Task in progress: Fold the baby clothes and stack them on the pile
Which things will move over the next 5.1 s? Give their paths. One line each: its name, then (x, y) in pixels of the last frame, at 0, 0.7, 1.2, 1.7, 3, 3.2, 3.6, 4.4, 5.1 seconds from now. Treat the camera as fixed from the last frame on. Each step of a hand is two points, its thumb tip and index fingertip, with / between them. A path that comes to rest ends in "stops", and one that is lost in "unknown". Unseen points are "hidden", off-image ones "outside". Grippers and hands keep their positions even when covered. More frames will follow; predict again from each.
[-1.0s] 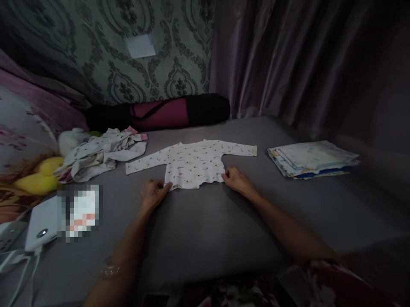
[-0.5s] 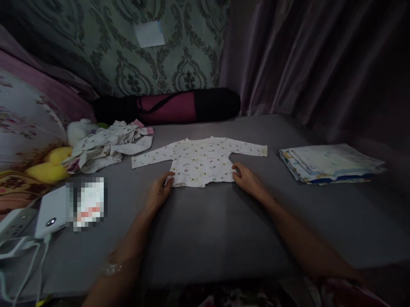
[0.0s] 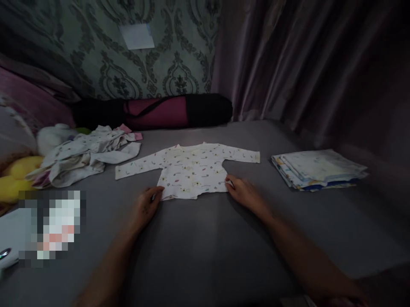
left hand: (161, 192)/(164, 189) (165, 188)/(169, 182) (234, 191)/(234, 187) (232, 185)/(231, 188) (175, 182)/(180, 181) (176, 183)/(180, 183) (199, 199)/(192, 195) (196, 187)/(197, 188) (156, 184)/(158, 186)
right hand: (228, 185)/(226, 182) (229, 186)/(227, 187) (231, 161)/(226, 159) (230, 157)/(223, 157) (199, 190)/(195, 184) (205, 195)/(197, 188) (198, 176)/(201, 182) (200, 169)/(199, 173) (227, 173)/(232, 179)

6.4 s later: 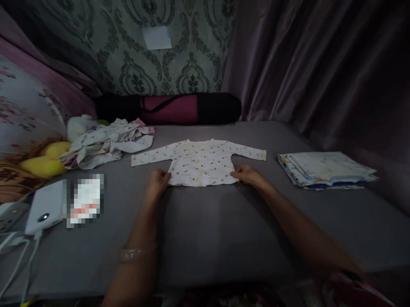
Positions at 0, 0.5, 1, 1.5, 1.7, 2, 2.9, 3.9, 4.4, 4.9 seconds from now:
left hand: (169, 173)/(168, 178) (179, 172)/(179, 168) (199, 182)/(194, 169) (192, 174)/(191, 166) (199, 176)/(200, 167) (202, 182)/(204, 173) (203, 178)/(203, 176) (232, 152)/(227, 143) (233, 157)/(228, 143) (229, 150)/(227, 140)
right hand: (232, 174)/(236, 178) (221, 166)/(222, 168) (204, 165)/(206, 156) (196, 174)/(200, 162) (202, 169)/(203, 160) (209, 171)/(210, 161) (259, 151)/(260, 150) (263, 140)/(261, 143) (244, 123)/(241, 127) (237, 127)/(236, 130)

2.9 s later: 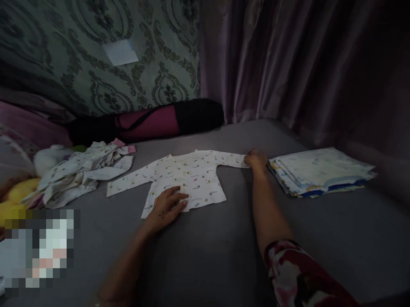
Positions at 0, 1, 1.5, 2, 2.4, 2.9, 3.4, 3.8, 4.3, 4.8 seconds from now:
left hand: (184, 200)/(186, 197) (217, 163)/(212, 152) (219, 167)/(214, 151) (213, 162)/(211, 149) (183, 157)/(182, 156) (181, 152)/(184, 156) (180, 159)/(180, 153) unknown
right hand: (246, 156)/(248, 155) (249, 144)/(247, 148) (223, 132)/(221, 135) (217, 136)/(216, 139) (213, 140)/(212, 139) (196, 148)/(193, 147) (213, 150)/(208, 148) (206, 159)/(206, 153) (206, 160)/(207, 153) (198, 160)/(198, 151)

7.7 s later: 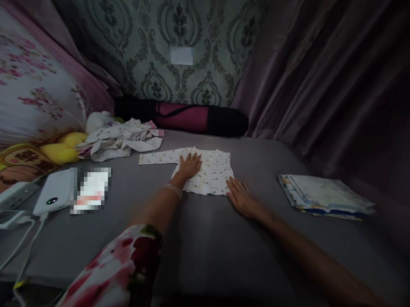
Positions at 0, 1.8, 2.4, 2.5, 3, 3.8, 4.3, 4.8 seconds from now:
left hand: (200, 162)/(201, 156) (154, 129)/(154, 132) (191, 133)/(191, 136) (199, 134)/(199, 136) (181, 153)/(181, 145) (195, 154)/(199, 146) (199, 156)/(197, 152) (196, 155)/(191, 151)
right hand: (228, 193)/(226, 181) (174, 163)/(180, 147) (204, 148)/(199, 151) (211, 148)/(203, 151) (209, 152)/(208, 149) (206, 154)/(205, 147) (201, 160)/(199, 153) (205, 157)/(206, 152)

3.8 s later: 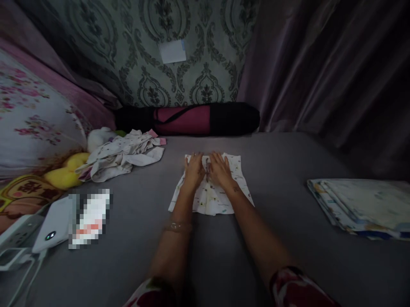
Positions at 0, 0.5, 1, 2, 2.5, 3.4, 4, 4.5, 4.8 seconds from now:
white patterned long-sleeved baby shirt: (213, 182) (213, 182) (213, 182) (213, 182) (212, 183) (211, 190) (210, 174) (212, 166) (212, 166)
left hand: (198, 165)/(202, 154) (203, 166)/(201, 160) (200, 165)/(195, 160) (191, 166)/(187, 160) (190, 169)/(182, 162) (171, 218)/(183, 198) (180, 173)/(183, 172) (186, 159)/(188, 159) (187, 159)/(188, 159)
right hand: (211, 164)/(210, 155) (206, 170)/(204, 162) (210, 167)/(212, 159) (228, 164)/(236, 159) (235, 167)/(239, 163) (253, 212)/(240, 202) (243, 172)/(238, 170) (238, 158)/(237, 158) (238, 160)/(239, 160)

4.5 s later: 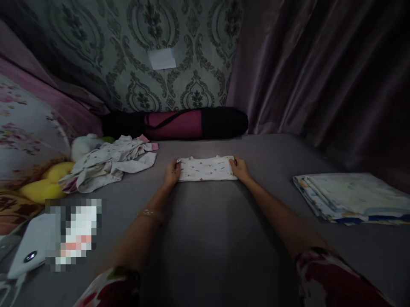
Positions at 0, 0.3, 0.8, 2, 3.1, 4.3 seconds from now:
left hand: (179, 163)/(182, 163) (181, 163)/(182, 163) (191, 164)/(189, 161) (190, 170)/(188, 163) (180, 168)/(182, 163) (171, 166)/(174, 161)
right hand: (230, 160)/(229, 160) (231, 161)/(231, 161) (225, 162)/(223, 158) (220, 167)/(220, 159) (203, 167)/(205, 159) (183, 170)/(186, 161)

